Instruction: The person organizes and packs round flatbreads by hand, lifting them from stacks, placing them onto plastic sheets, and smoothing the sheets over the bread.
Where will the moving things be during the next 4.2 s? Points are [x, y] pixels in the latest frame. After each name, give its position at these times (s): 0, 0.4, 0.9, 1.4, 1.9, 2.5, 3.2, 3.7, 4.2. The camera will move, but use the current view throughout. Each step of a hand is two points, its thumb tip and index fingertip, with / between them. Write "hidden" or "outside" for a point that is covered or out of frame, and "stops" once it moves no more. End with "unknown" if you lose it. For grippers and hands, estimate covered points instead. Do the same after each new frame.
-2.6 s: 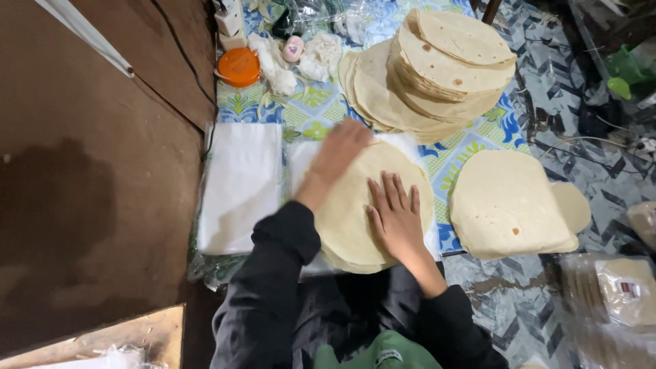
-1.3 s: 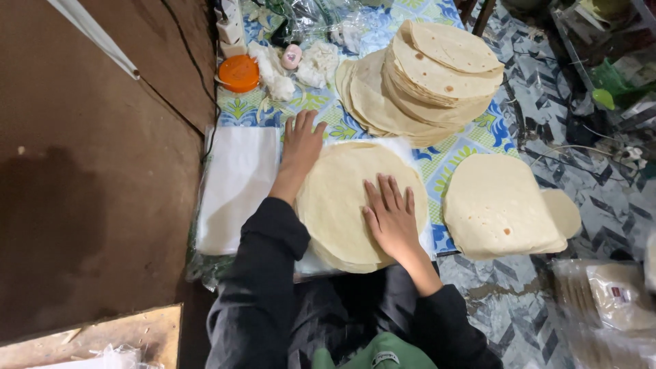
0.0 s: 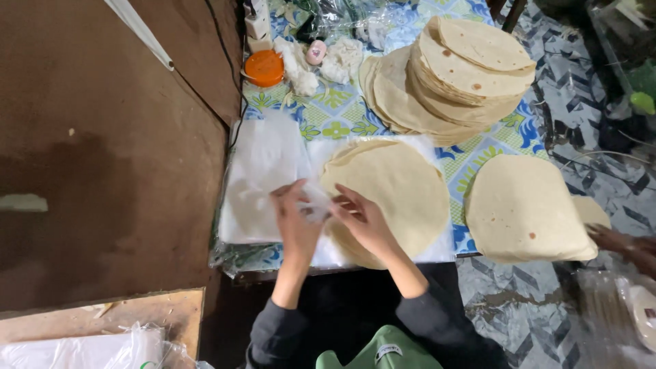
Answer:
clear plastic sheet: [282, 174] [322, 181] [358, 185] [377, 179] [377, 179] [378, 180] [382, 181] [393, 178] [387, 175]
clear plastic sheet: [269, 179] [251, 183] [250, 191] [240, 189] stops
left hand: [327, 213]/[302, 179] [252, 214]/[259, 207] [285, 201]/[272, 189] [318, 207]/[309, 200] [345, 181]/[331, 172] [333, 147]/[326, 148] [345, 155]/[335, 151] [365, 164]/[362, 163] [340, 153]/[335, 143]
right hand: [339, 208]/[336, 193] [356, 190]/[348, 179] [395, 176]/[388, 156] [426, 202]/[437, 173] [426, 195]/[432, 174] [429, 188]/[423, 184] [430, 189]/[424, 183] [433, 190]/[426, 183] [438, 188]/[446, 171]

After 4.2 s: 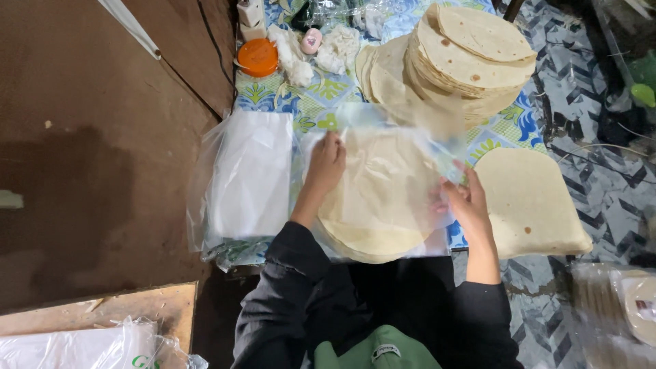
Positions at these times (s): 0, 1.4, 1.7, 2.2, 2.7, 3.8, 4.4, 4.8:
clear plastic sheet: [390, 170] [378, 186] [380, 188] [387, 190] [381, 190] [376, 192] stops
left hand: [342, 147]/[337, 137] [335, 157]/[324, 149] [342, 158]/[330, 167] [353, 160]/[349, 158] [343, 160]/[341, 148] [324, 213]/[316, 216] [327, 223]/[316, 211] [356, 214]/[355, 199]
right hand: [442, 184]/[450, 166] [432, 208]/[435, 185] [442, 201]/[448, 173] [437, 195]/[444, 175] [435, 199]/[436, 176] [435, 218]/[437, 190] [429, 219]/[433, 189] [362, 179]/[349, 155]

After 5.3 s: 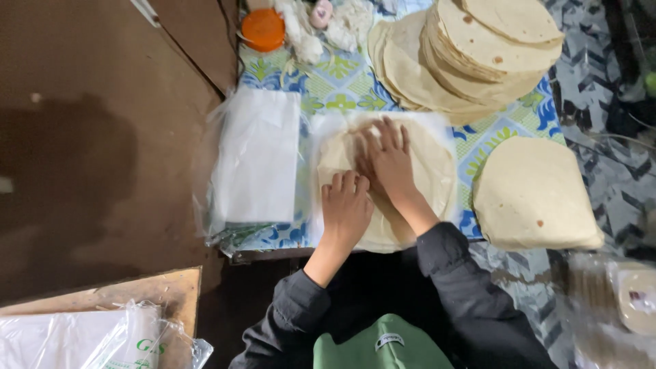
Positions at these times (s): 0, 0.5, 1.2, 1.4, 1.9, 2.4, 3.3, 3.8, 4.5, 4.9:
left hand: [365, 199]/[363, 183] [365, 159]/[361, 138] [347, 149]/[323, 128] [343, 147]/[338, 128] [344, 148]/[341, 132] [350, 152]/[352, 141] [357, 148]/[348, 127] [366, 158]/[346, 129] [361, 178]/[358, 149] [375, 176]/[372, 146]
right hand: [362, 155]/[362, 131] [372, 159]/[377, 133] [372, 147]/[384, 117] [374, 147]/[379, 125] [353, 157]/[349, 131] [365, 144]/[360, 119] [400, 156]/[411, 124] [424, 165]/[435, 135] [407, 178]/[413, 143] [384, 149]/[387, 118]

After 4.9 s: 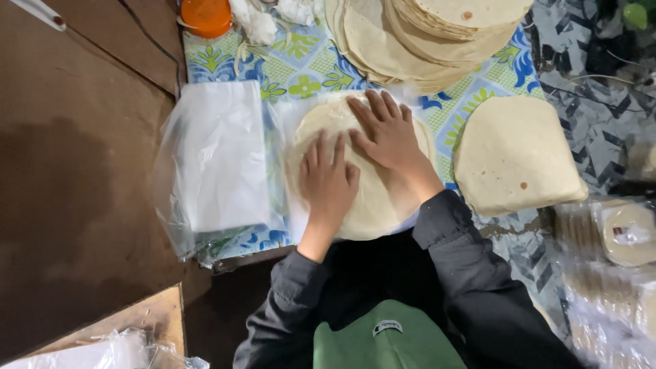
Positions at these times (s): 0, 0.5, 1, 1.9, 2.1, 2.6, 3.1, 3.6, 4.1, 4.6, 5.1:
round flatbread with one brown spot: [517, 155] [517, 155] [517, 155] [517, 155] [522, 146] [529, 147] [596, 181] [484, 219] [354, 164] [351, 157] [359, 168]
left hand: [348, 164]/[341, 132] [335, 136]/[312, 106] [378, 217]/[374, 180] [448, 195]/[449, 174] [457, 191]/[463, 162] [463, 195]/[462, 163] [459, 198]/[460, 164] [436, 220]/[412, 147] [301, 170]/[292, 179] [293, 170]/[284, 176] [249, 186]/[244, 173]
right hand: [354, 133]/[353, 99] [404, 114]/[403, 88] [414, 201]/[411, 172] [477, 167]/[480, 164] [479, 167]/[483, 165] [494, 162]/[502, 158] outside outside/[649, 254] [411, 134]/[416, 140] [406, 127]/[426, 116] [377, 165]/[374, 139]

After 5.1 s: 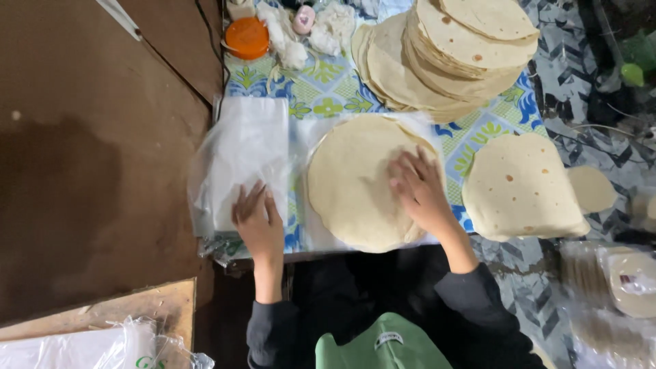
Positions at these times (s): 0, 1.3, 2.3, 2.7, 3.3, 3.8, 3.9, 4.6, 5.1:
clear plastic sheet: [243, 172] [373, 184] stops
left hand: [272, 198]/[268, 186] [327, 196]/[322, 205] [320, 218]/[320, 226] [347, 198]/[336, 173] [386, 190]/[375, 159] [370, 169]/[349, 138] [369, 170]/[348, 138] [395, 173]/[386, 158] [468, 211]/[475, 192]
right hand: [393, 188]/[391, 164] [434, 166]/[435, 154] [442, 204]/[450, 177] [439, 165]/[451, 143] [398, 166]/[398, 139] [414, 166]/[434, 142] [451, 175]/[477, 155] [473, 192]/[478, 185] [481, 200]/[491, 187]

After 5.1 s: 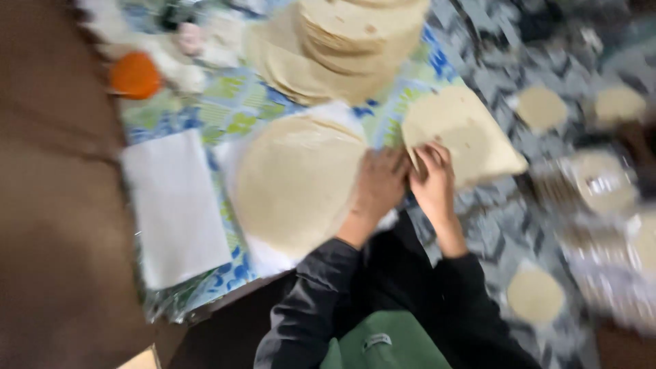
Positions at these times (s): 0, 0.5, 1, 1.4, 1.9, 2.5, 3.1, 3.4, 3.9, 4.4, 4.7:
round flatbread with many brown spots: [458, 134] [458, 149] [503, 150] [454, 137] [454, 135] [453, 141] [455, 152] [453, 145] [472, 157] [508, 180] [412, 290]
left hand: [408, 181]/[408, 160] [409, 181]/[413, 157] [405, 180]/[410, 155] [407, 184]/[417, 154] [406, 185]/[416, 161] [410, 197]/[421, 182] [411, 206]/[414, 195] [414, 207]/[425, 181] [415, 208]/[425, 181] [431, 222]/[408, 163] [341, 328]/[345, 282]
right hand: [415, 167]/[419, 151] [489, 159]/[480, 154] [542, 142]/[530, 135] [427, 160]/[425, 150] [426, 165]/[422, 149] [425, 166]/[420, 151] [482, 143]/[482, 133] [452, 151]/[455, 145] unknown

